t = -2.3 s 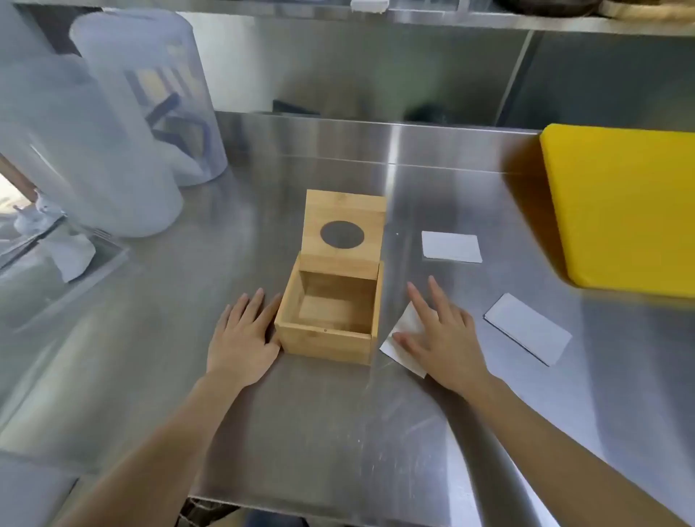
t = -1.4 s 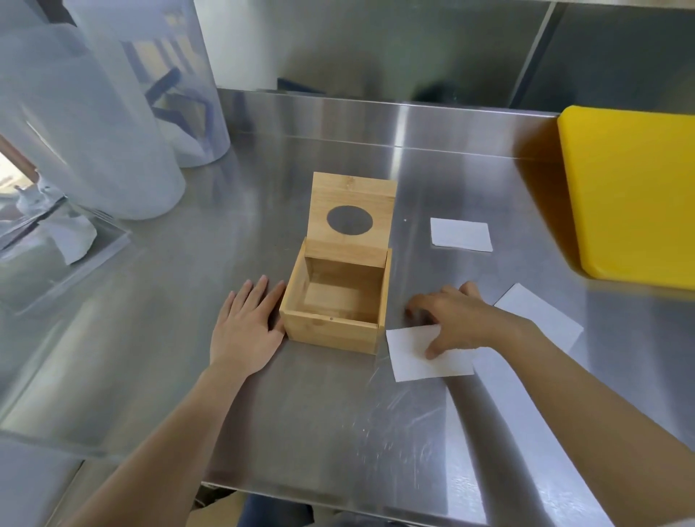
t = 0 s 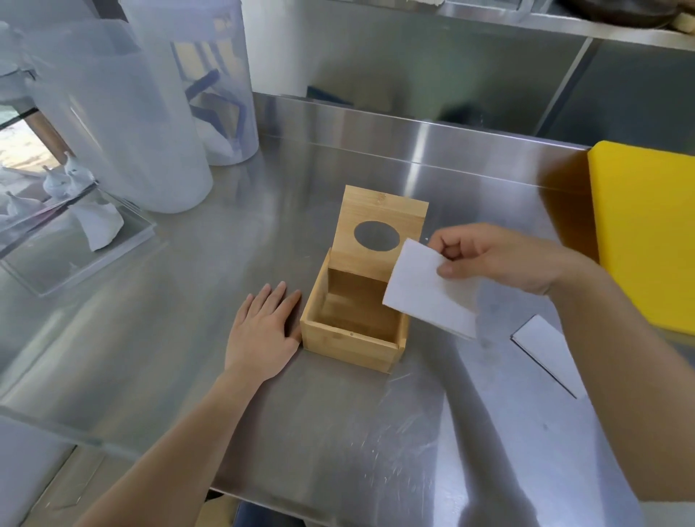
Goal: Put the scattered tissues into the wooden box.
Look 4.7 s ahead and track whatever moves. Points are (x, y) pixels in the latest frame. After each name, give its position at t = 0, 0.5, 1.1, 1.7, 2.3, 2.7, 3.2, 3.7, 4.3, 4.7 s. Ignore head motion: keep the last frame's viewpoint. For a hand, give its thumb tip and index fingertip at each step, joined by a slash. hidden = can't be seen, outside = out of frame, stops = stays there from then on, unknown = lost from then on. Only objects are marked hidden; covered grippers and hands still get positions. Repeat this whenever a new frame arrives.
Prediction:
white folded tissue: (432, 289) (350, 318) (339, 317) (338, 316) (355, 319) (355, 319) (355, 319) (355, 319) hidden hidden
white folded tissue: (548, 353) (548, 353) (548, 353) (548, 353) (553, 358) (555, 365) (546, 372) (459, 319) (360, 323) (350, 320)
right hand: (435, 272)/(426, 276) (353, 304)/(353, 307) (357, 301)/(346, 295) (352, 319)/(346, 313) (526, 323)/(537, 309) (531, 354)/(551, 333) (548, 352)/(546, 347) (470, 305)/(473, 289) (361, 303)/(354, 305) (358, 295)/(347, 299)

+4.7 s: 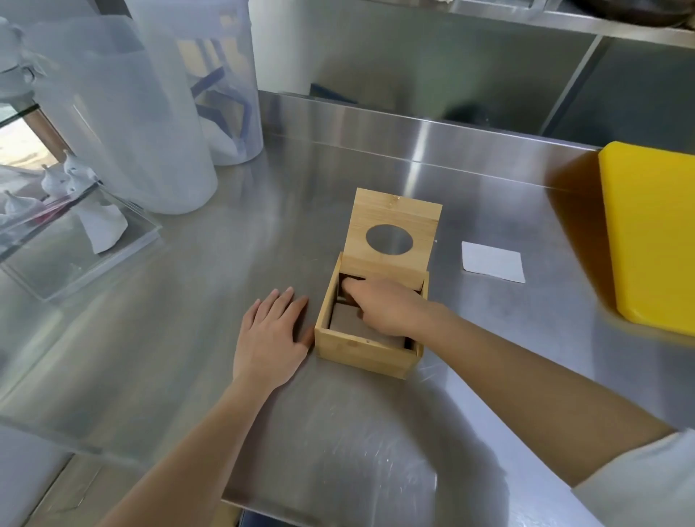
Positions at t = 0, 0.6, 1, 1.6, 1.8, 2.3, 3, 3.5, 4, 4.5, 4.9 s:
white folded tissue: (493, 262) (493, 262) (493, 262) (487, 262) (489, 264) (486, 266) (479, 244) (418, 251) (360, 331) (359, 326) (358, 324)
right hand: (369, 300)/(357, 304) (342, 309)/(339, 299) (474, 206)/(474, 208) (500, 260)/(495, 246) (491, 269)/(501, 264) (496, 256)/(505, 259) (491, 239)/(493, 239) (431, 249)/(434, 243) (365, 315)/(378, 322) (383, 312)/(377, 319) (381, 306)/(373, 312)

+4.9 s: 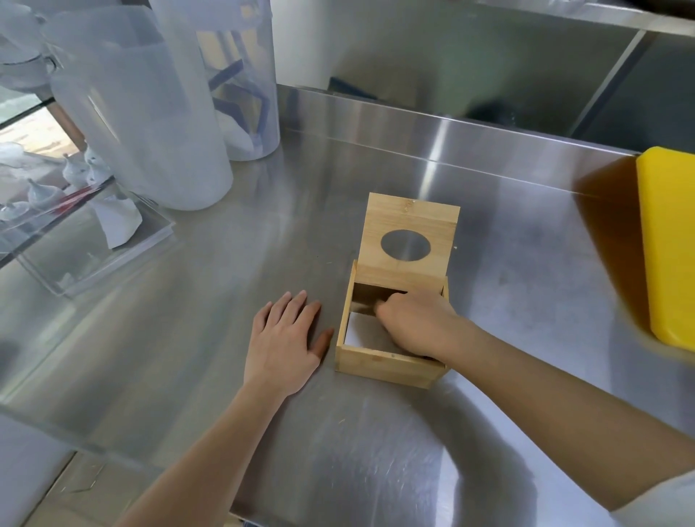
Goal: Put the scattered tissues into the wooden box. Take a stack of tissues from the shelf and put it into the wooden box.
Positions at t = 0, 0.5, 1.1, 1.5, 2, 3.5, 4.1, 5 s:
white folded tissue: (371, 335) (386, 338) stops
stack of white tissues: outside outside outside outside outside (466, 30) (445, 129) (410, 257)
left hand: (328, 326)/(318, 302) (317, 272)/(296, 248) outside outside outside outside (436, 97)/(438, 110) (398, 248)/(393, 263)
right hand: (396, 316)/(388, 321) (402, 243)/(394, 237) outside outside outside outside/(490, 2) (496, 88)/(491, 106) (452, 250)/(444, 258)

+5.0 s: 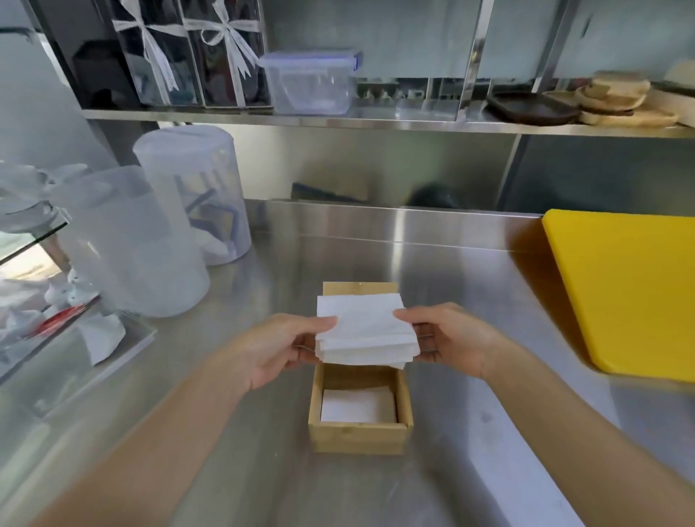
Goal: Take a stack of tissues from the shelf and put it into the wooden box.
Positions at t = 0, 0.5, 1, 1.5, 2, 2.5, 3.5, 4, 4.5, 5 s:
stack of white tissues: (366, 329) (356, 370) (365, 371) (360, 379) (354, 391) (359, 388) (361, 397) stops
left hand: (343, 326)/(345, 338) (329, 348)/(333, 362) (335, 358)/(336, 373) (336, 357)/(336, 369) (343, 369)/(340, 375) (343, 381)/(346, 372) (331, 393)/(327, 387) (333, 366)/(327, 346) (339, 410)/(343, 404) (333, 405)/(340, 404)
right hand: (391, 320)/(389, 326) (383, 348)/(381, 351) (391, 340)/(383, 360) (382, 351)/(389, 364) (362, 374)/(382, 381) (379, 371)/(395, 378) (379, 385)/(386, 387) (389, 362)/(393, 373) (381, 402)/(384, 397) (384, 401)/(389, 403)

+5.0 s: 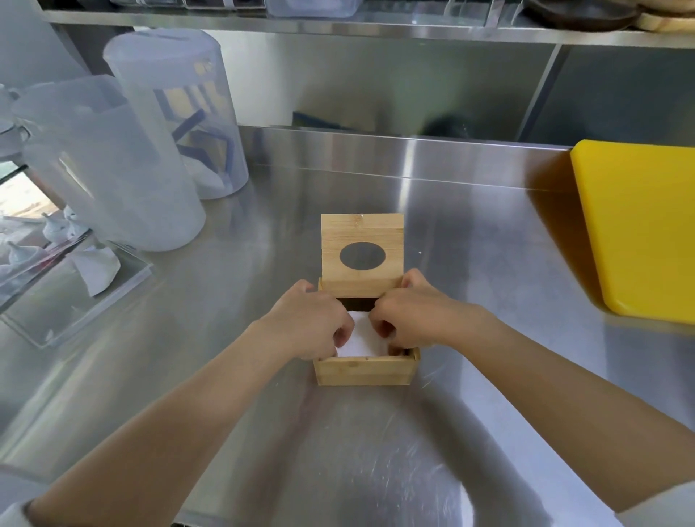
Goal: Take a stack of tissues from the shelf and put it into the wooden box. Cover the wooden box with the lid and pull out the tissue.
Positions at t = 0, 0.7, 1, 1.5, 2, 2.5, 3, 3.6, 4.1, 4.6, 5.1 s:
wooden tissue box with hinged lid: (364, 304) (364, 304) (364, 304) (365, 303) (365, 317) (366, 329) stops
left hand: (334, 339)/(341, 338) (336, 341)/(351, 328) (332, 282)/(334, 282) (331, 282)/(337, 269) (319, 289)/(329, 280) (332, 284)/(346, 298) (342, 313)/(347, 283) (383, 334)/(352, 270) (379, 336)/(353, 274) (379, 337)/(355, 274) (385, 335)/(356, 274)
right hand: (386, 337)/(391, 338) (394, 328)/(389, 328) (403, 265)/(408, 268) (398, 277)/(389, 264) (401, 293)/(400, 279) (404, 287)/(404, 299) (399, 320)/(377, 300) (388, 310)/(383, 283) (373, 313)/(345, 312) (363, 317)/(349, 306) (364, 306)/(359, 314)

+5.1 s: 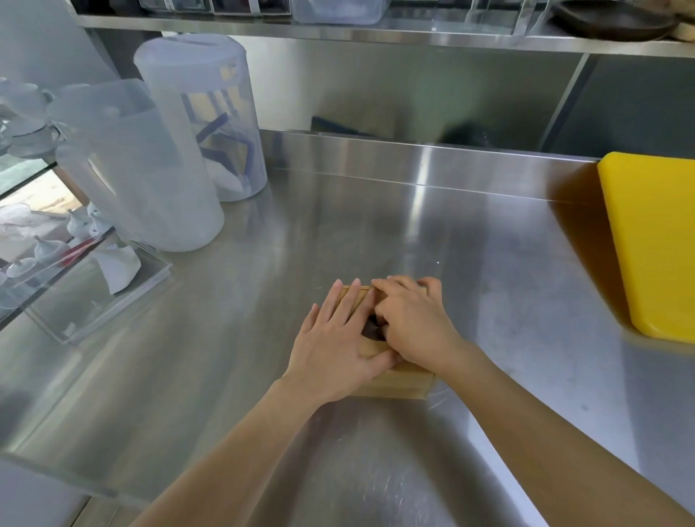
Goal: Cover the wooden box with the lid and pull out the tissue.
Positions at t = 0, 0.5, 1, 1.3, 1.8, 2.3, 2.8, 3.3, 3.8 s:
single white tissue: hidden (374, 328) (376, 324) (378, 329) (380, 330) (380, 330) (381, 324) (382, 317) (380, 315)
left hand: (404, 348)/(375, 284) (406, 349)/(379, 291) (383, 332)/(368, 331) (369, 320)/(364, 322) (370, 322)/(366, 323) (370, 324)/(356, 324) (367, 314)/(364, 303) (364, 305)/(362, 318) (363, 301)/(359, 300)
right hand: (382, 317)/(376, 325) (385, 322)/(385, 323) (378, 323)/(377, 320) (384, 327)/(372, 327) (384, 331)/(403, 331) (389, 325)/(396, 325) (393, 317)/(398, 323) (399, 307)/(404, 318) (404, 312)/(404, 322)

